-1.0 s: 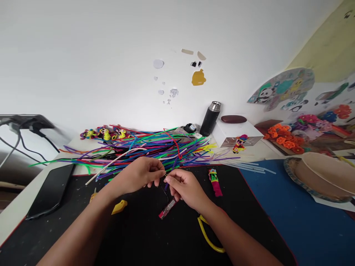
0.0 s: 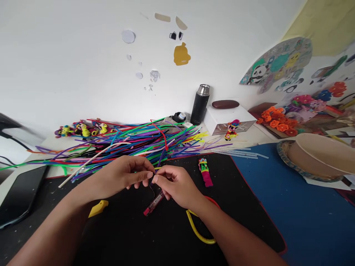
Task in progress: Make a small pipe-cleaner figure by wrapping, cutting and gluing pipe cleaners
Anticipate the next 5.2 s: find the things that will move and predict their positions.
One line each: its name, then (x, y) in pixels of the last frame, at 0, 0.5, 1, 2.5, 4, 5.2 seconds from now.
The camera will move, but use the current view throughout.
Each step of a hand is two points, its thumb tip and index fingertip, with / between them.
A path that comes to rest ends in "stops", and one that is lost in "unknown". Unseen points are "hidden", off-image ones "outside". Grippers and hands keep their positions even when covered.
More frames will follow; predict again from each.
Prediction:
short black pipe cleaner piece: (154, 176) (154, 177) (177, 151) (159, 169) hidden (157, 176)
left hand: (156, 175)/(153, 178) (158, 175)/(152, 181) (137, 153)/(133, 152) (162, 166)/(156, 169) (161, 182)/(152, 186) (162, 166)/(152, 177)
right hand: (153, 178)/(155, 184) (153, 179)/(156, 184) (178, 153)/(176, 158) (159, 171)/(160, 177) (180, 161)/(178, 160) (160, 178)/(159, 186)

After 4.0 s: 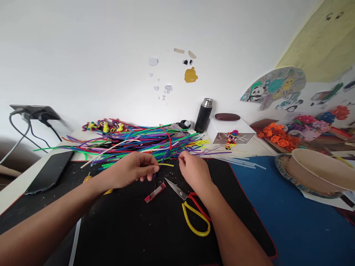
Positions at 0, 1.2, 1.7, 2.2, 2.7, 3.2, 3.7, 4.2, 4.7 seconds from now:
short black pipe cleaner piece: hidden (161, 165) (161, 167) (162, 167) (161, 169) (161, 166) (165, 161) (174, 151) (169, 153)
left hand: (163, 168)/(155, 174) (165, 157)/(156, 166) (159, 166)/(157, 168) (157, 169)/(154, 173) (149, 158)/(146, 161) (149, 148)/(137, 159) (148, 156)/(138, 163) (170, 169)/(165, 174) (171, 171)/(171, 177)
right hand: (181, 160)/(179, 160) (162, 169)/(161, 175) (162, 169)/(163, 175) (162, 172)/(163, 179) (163, 171)/(163, 178) (163, 168)/(163, 176) (167, 162)/(166, 168) (174, 152)/(172, 158) (172, 155)/(168, 160)

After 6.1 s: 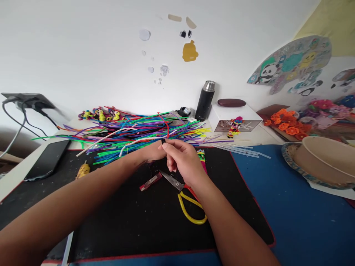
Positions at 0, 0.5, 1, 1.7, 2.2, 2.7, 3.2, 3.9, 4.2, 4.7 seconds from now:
short black pipe cleaner piece: (163, 141) (161, 144) (155, 147) (151, 148) (157, 157) (157, 160) (158, 161) (160, 161) stops
long black pipe cleaner: hidden hidden hidden hidden hidden hidden hidden (135, 100) (160, 121) (164, 131)
right hand: (164, 144)/(159, 150) (160, 146)/(155, 153) (155, 152)/(153, 157) (156, 148)/(155, 157) (162, 158)/(160, 164) (162, 161)/(160, 166) (163, 161)/(161, 165) (169, 159)/(170, 162) (169, 160)/(170, 161) (171, 161)/(170, 161)

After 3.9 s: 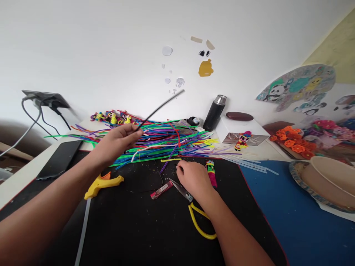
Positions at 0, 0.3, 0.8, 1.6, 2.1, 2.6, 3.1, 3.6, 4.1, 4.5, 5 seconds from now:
long black pipe cleaner: (156, 110) (177, 131) (179, 140) (189, 157) (187, 158) (187, 137) (185, 134) (186, 144) (187, 146) (180, 152) (178, 145)
left hand: (145, 133)/(138, 137) (162, 146)/(155, 149) (164, 154)/(155, 161) (170, 164)/(169, 164) (171, 166)/(168, 168) (180, 150)/(171, 147) (176, 150)/(171, 145) (178, 155)/(176, 148) (179, 147)/(172, 158) (172, 159)/(170, 159) (164, 145)/(160, 144)
right hand: (179, 167)/(179, 170) (179, 169)/(180, 170) (180, 170)/(180, 170) (181, 169)/(180, 170) (180, 165)/(178, 168) (177, 159)/(175, 163) (177, 153)/(177, 158) (175, 156)/(175, 158) (179, 152)/(181, 156) (188, 148)/(187, 152) (189, 148)/(187, 153)

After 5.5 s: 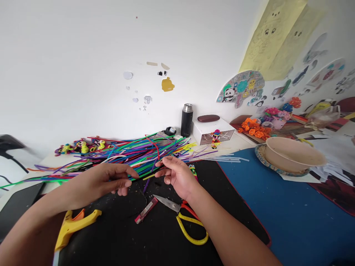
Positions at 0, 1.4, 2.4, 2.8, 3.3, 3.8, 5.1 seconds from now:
long black pipe cleaner: (147, 174) (106, 175) (117, 220) (119, 220) (125, 233) (143, 231) (175, 215)
left hand: (134, 182)/(137, 183) (117, 146)/(113, 156) (155, 180)/(146, 185) (154, 178)/(146, 184) (149, 178)/(152, 179) (148, 183)/(148, 186) (149, 172)/(143, 175)
right hand: (163, 159)/(163, 162) (147, 176)/(151, 180) (148, 172)/(152, 176) (148, 173)/(152, 176) (145, 179)/(150, 183) (143, 184)/(148, 187) (147, 171)/(150, 177)

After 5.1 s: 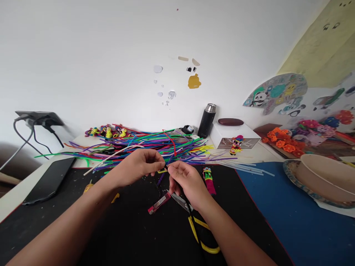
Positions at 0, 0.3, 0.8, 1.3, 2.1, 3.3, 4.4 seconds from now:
left hand: (169, 167)/(161, 168) (172, 169)/(164, 172) (169, 171)/(165, 172) (172, 169)/(165, 171) (171, 164)/(167, 171) (169, 164)/(166, 168) (169, 174)/(158, 179)
right hand: (168, 166)/(168, 171) (166, 168)/(168, 172) (169, 168)/(172, 173) (169, 168)/(172, 174) (169, 168)/(172, 174) (166, 170)/(170, 175) (162, 175)/(167, 179)

